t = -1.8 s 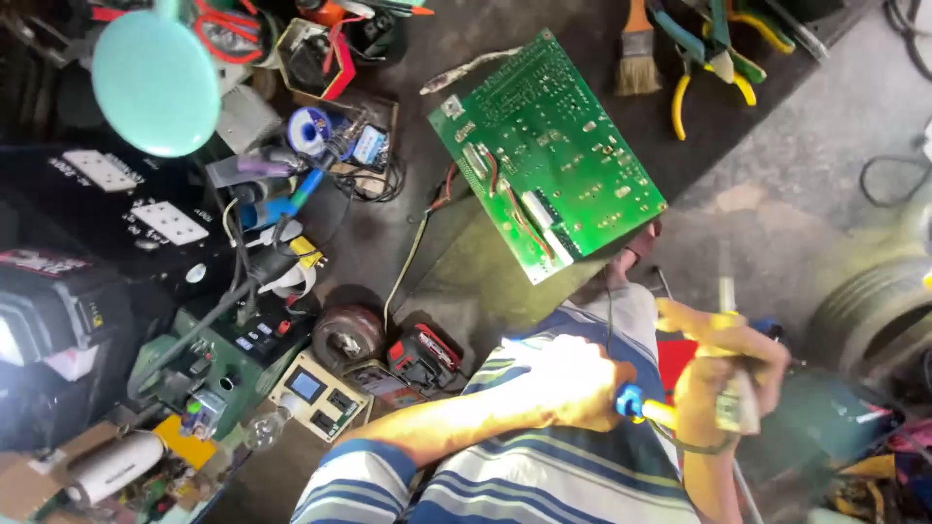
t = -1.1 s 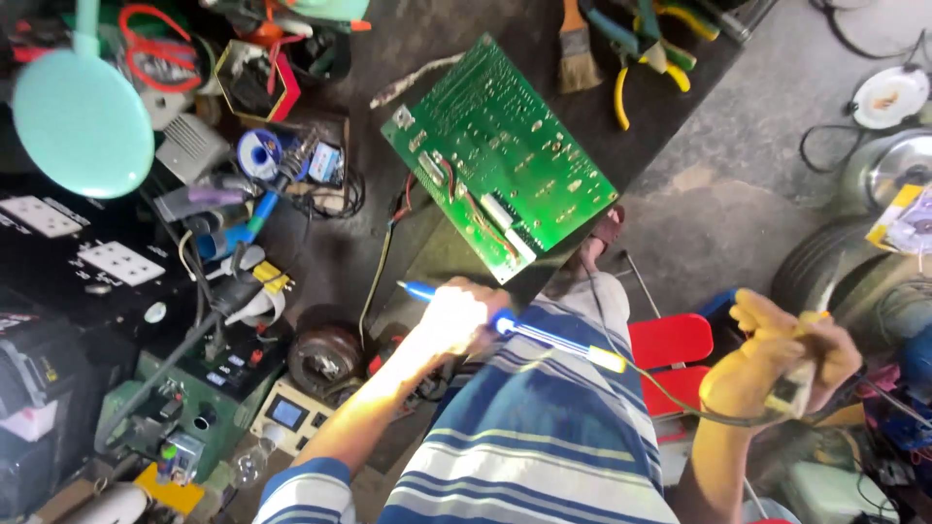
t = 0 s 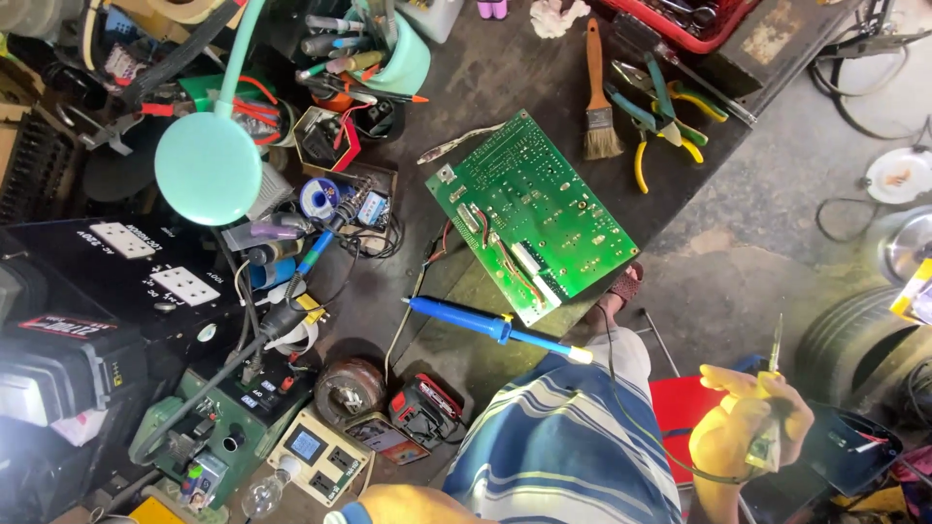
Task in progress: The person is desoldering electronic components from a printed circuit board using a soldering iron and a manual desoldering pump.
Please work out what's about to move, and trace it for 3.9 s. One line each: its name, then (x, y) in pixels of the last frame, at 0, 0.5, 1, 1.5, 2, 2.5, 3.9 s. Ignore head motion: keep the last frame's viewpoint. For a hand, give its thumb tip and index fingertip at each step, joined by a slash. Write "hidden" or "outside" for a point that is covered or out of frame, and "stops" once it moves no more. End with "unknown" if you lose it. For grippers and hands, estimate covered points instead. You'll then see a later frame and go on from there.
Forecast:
blue desoldering pump with yellow plunger: (495, 329) (495, 329) (495, 329) (495, 329) (495, 329) (493, 342) (451, 406)
yellow-handled soldering iron: (770, 396) (769, 396) (766, 382) (743, 367) (714, 373) (623, 327) (592, 336)
right hand: (764, 398)/(762, 388) (759, 402)/(765, 384) (755, 384)/(759, 375) (724, 356)/(729, 358) (731, 391)/(711, 371) (612, 325)/(620, 314) (584, 332)/(587, 326)

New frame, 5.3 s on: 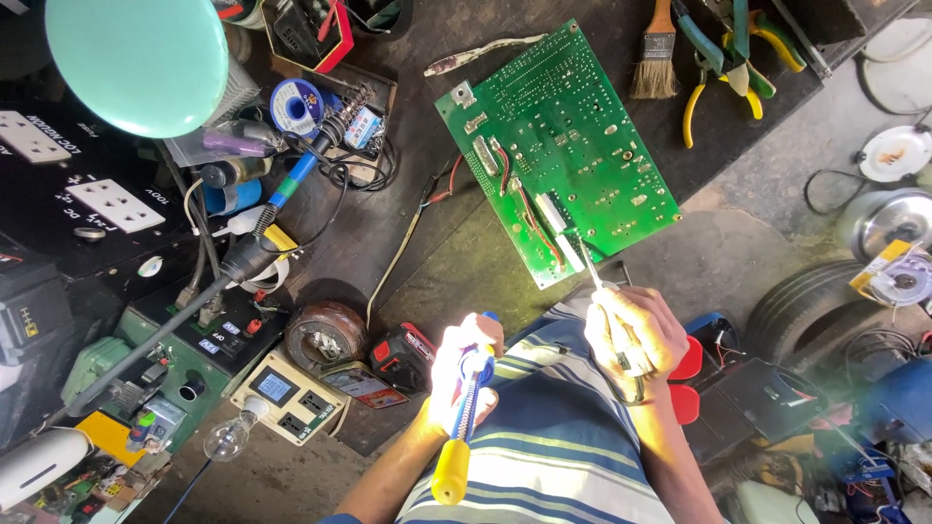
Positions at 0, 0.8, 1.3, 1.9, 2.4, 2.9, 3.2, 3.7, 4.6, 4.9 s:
blue desoldering pump with yellow plunger: (475, 370) (462, 359) (464, 359) (465, 359) (462, 359) (456, 357) (461, 355) (463, 356) (511, 324) (593, 288)
yellow-handled soldering iron: (612, 310) (612, 314) (610, 311) (608, 309) (606, 310) (613, 310) (616, 312) (617, 315) (620, 312) (630, 319)
left hand: (491, 396)/(491, 347) (484, 391)/(468, 324) (489, 383)/(452, 320) (488, 383)/(447, 320) (491, 388)/(463, 323) (471, 386)/(467, 325) (472, 384)/(476, 325) (462, 371)/(481, 323) (516, 343)/(540, 287) (638, 295)/(641, 267)
right hand: (599, 299)/(604, 301) (598, 302)/(606, 306) (591, 299)/(603, 301) (592, 295)/(602, 302) (586, 296)/(600, 305) (601, 291)/(620, 298) (612, 299)/(624, 302) (610, 306)/(616, 306) (608, 308)/(623, 301) (612, 303)/(627, 299)

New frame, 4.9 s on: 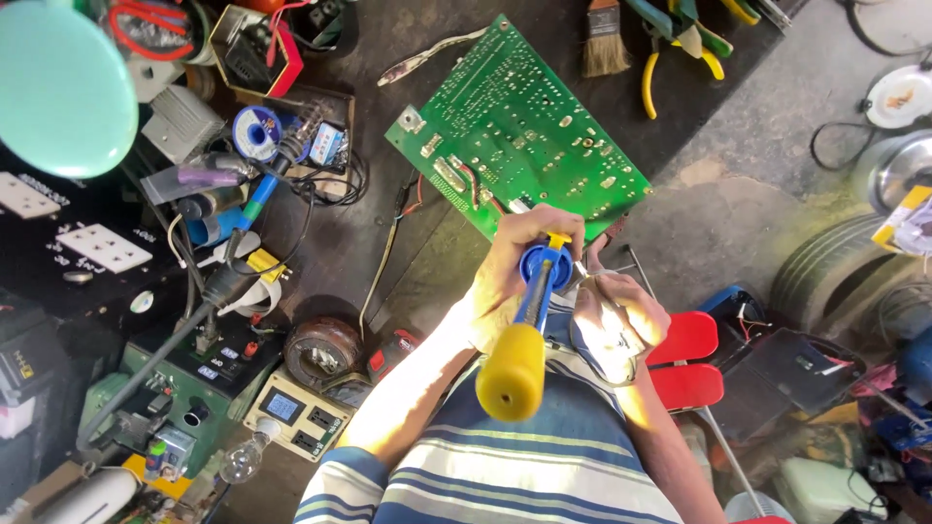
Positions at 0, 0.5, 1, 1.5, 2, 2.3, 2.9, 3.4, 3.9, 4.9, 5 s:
blue desoldering pump with yellow plunger: (545, 271) (567, 250) (571, 241) (576, 247) (579, 260) (588, 264) (421, 284) (539, 372) (559, 382) (521, 343) (512, 332)
yellow-handled soldering iron: (600, 298) (600, 301) (604, 302) (604, 304) (607, 306) (606, 306) (647, 317) (692, 360) (687, 390) (760, 319) (686, 299)
left hand: (583, 272)/(589, 244) (568, 296)/(599, 223) (583, 257)/(596, 221) (589, 284)/(604, 206) (568, 310)/(609, 235) (591, 321)/(617, 241) (435, 319)/(460, 269) (561, 382)/(539, 357) (562, 396)/(570, 364) (547, 343)/(526, 332) (533, 334)/(513, 323)
right hand: (581, 285)/(594, 279) (583, 286)/(594, 290) (588, 285)/(596, 289) (592, 286)/(600, 289) (593, 287)/(599, 287) (589, 288)/(597, 288) (633, 311)/(636, 310) (696, 384)/(692, 347) (681, 403)/(681, 374) (739, 316)/(725, 306) (670, 320)/(676, 280)

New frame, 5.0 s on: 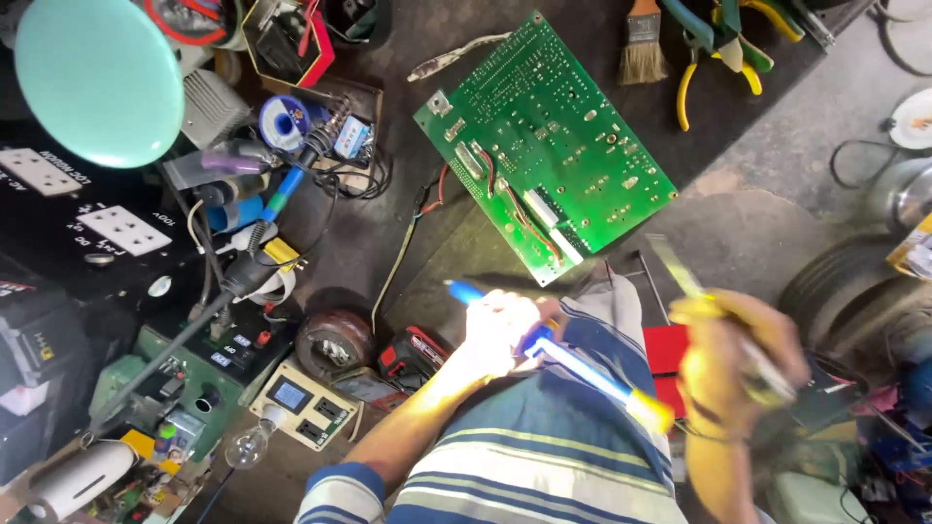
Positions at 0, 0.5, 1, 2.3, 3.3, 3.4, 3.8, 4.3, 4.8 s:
blue desoldering pump with yellow plunger: (533, 339) (528, 324) (529, 321) (532, 323) (532, 324) (531, 325) (532, 323) (450, 288) (544, 218)
yellow-handled soldering iron: (719, 320) (641, 290) (641, 287) (632, 288) (614, 295) (614, 296) (611, 298) (608, 306) (606, 311)
left hand: (556, 342)/(534, 330) (547, 322)/(544, 288) (550, 319)/(548, 288) (555, 327)/(553, 292) (551, 326)/(550, 293) (552, 325)/(550, 291) (550, 325)/(547, 288) (478, 300)/(482, 256) (515, 271)/(588, 173)
right hand: (701, 340)/(710, 300) (621, 285)/(624, 285) (623, 283)/(622, 284) (613, 291)/(616, 287) (630, 351)/(613, 291) (617, 351)/(611, 294) (599, 345)/(606, 298) (582, 301)/(594, 297) (583, 301)/(593, 293)

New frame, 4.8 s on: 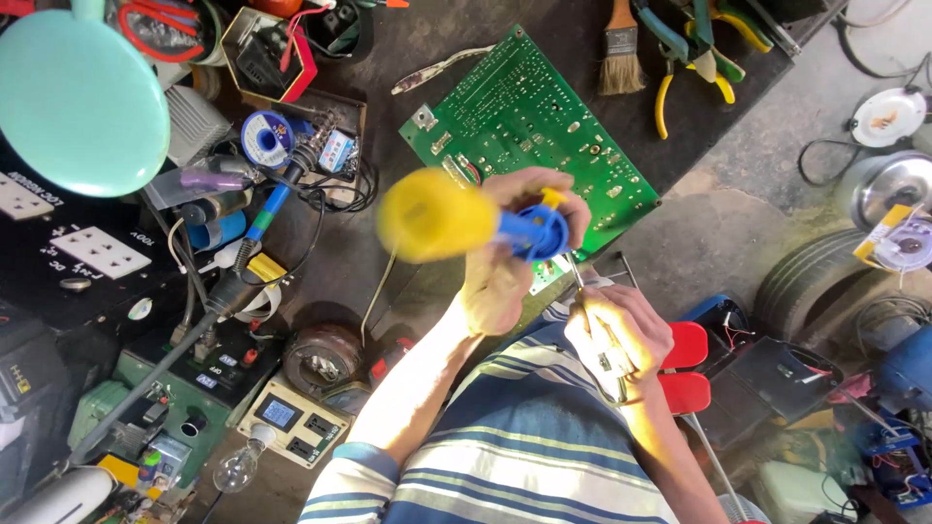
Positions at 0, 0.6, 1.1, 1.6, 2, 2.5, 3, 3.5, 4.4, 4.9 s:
blue desoldering pump with yellow plunger: (530, 231) (552, 187) (450, 151) (498, 163) (495, 167) (453, 180) (558, 298) (440, 257) (355, 170) (424, 217)
yellow-handled soldering iron: (593, 316) (596, 310) (630, 332) (687, 336) (675, 341) (699, 323) (666, 337) (607, 337) (665, 322) (658, 336)
left hand: (504, 285)/(571, 186) (537, 205)/(580, 153) (398, 145)/(472, 116) (435, 127)/(514, 130) (433, 136)/(512, 135) (381, 170)/(464, 136) (611, 322)/(604, 319) (471, 267)/(458, 273) (356, 182)/(338, 175) (396, 207)/(447, 192)
right hand: (570, 308)/(579, 299) (577, 302)/(586, 305) (617, 330)/(604, 312) (611, 339)/(679, 342) (611, 333)/(669, 343) (634, 314)/(699, 325) (616, 332)/(674, 348) (566, 324)/(588, 341) (639, 310)/(658, 320) (615, 330)/(655, 336)

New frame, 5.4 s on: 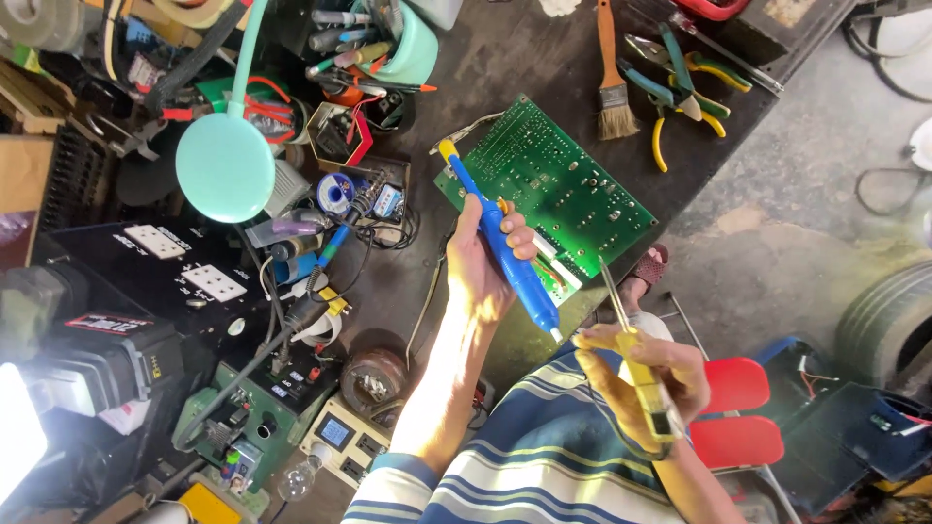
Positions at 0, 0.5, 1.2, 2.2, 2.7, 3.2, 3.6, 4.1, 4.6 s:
blue desoldering pump with yellow plunger: (498, 236) (488, 242) (469, 246) (552, 319) (444, 320) (494, 386) (491, 380) (475, 360) (491, 286)
yellow-handled soldering iron: (632, 351) (604, 357) (595, 331) (749, 338) (632, 318) (619, 306) stops
left hand: (470, 196)/(504, 210) (461, 205)/(500, 213) (441, 205)/(467, 224) (566, 347)/(551, 293) (428, 370)/(442, 287) (514, 425)/(506, 356) (501, 411)/(502, 356) (492, 394)/(482, 335) (468, 318)/(514, 260)
right hand: (584, 363)/(634, 354) (554, 367)/(603, 355) (566, 352)/(602, 332) (724, 331)/(745, 328) (601, 318)/(626, 298) (593, 311)/(612, 300) (592, 306)/(612, 296) (600, 305)/(618, 294) (604, 304)/(621, 288)

